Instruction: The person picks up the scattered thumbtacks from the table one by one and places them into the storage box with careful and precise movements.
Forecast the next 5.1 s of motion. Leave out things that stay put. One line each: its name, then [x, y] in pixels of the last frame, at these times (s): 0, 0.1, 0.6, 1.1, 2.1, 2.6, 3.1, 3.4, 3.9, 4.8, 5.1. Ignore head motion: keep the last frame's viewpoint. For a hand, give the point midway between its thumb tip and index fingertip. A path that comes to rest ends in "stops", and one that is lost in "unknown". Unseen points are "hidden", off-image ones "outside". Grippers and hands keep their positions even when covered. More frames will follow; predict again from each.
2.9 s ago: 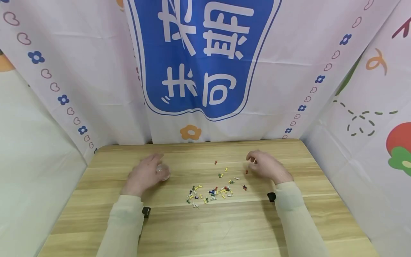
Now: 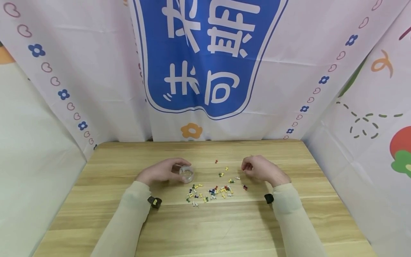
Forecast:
yellow thumbtack: [243, 170] [243, 170] [240, 171] [228, 168] [202, 172] [191, 171] hidden hidden hidden hidden hidden
right hand: [238, 172] [238, 172] [235, 172] [222, 169] [196, 172] [187, 172] [188, 169] [197, 163] [205, 157] [210, 161] [210, 160]

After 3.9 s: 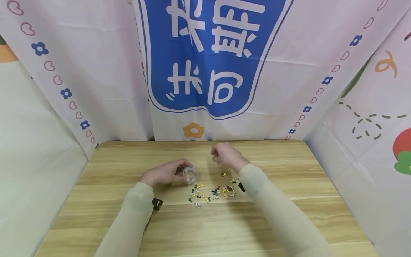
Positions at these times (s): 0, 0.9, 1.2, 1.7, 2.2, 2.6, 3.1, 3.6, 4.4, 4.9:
red thumbtack: hidden hidden hidden hidden [207, 159] [201, 165] [193, 172] [191, 177] stops
right hand: [207, 157] [213, 161] [213, 160] [208, 161] [201, 160] [194, 166] [188, 174] [192, 172] [217, 165] [223, 166]

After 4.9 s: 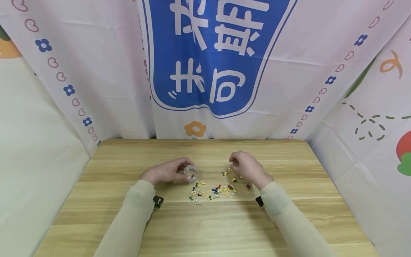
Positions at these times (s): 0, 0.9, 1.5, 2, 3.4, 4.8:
yellow thumbtack: [230, 168] [230, 168] [228, 166] [221, 164] [195, 169] hidden
right hand: [225, 165] [225, 169] [221, 167] [216, 166] [191, 170] [218, 167]

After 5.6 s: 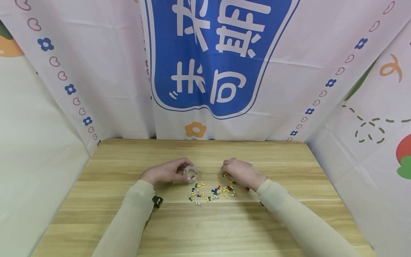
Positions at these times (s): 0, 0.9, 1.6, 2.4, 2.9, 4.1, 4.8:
yellow thumbtack: [225, 173] [223, 173] [215, 171] [197, 172] [194, 172] hidden hidden
right hand: [221, 176] [220, 176] [209, 172] [192, 173] [190, 172] [199, 167] [212, 171]

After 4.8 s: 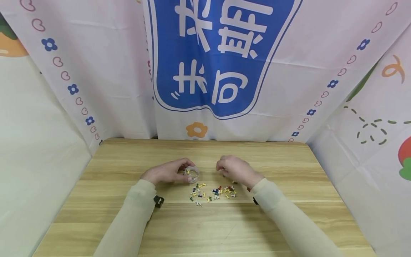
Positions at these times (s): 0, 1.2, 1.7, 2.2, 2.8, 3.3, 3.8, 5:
green thumbtack: hidden [220, 173] [211, 170] [204, 168] [196, 172] [195, 171] hidden hidden
right hand: [213, 171] [215, 174] [205, 171] [198, 169] [191, 172] [192, 171] [207, 164] [233, 174]

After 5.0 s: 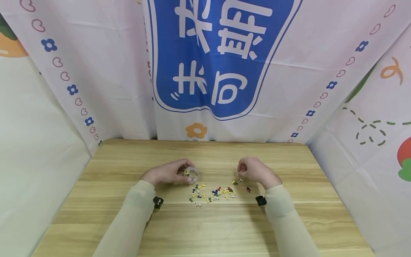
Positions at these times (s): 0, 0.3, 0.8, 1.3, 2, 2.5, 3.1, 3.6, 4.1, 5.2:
white thumbtack: [241, 180] [241, 180] [241, 180] [238, 177] [227, 171] [212, 171] [197, 172] [194, 172] hidden hidden
right hand: [233, 175] [236, 179] [236, 181] [235, 180] [223, 171] [207, 173] [193, 173] [189, 174] [199, 168] [224, 177]

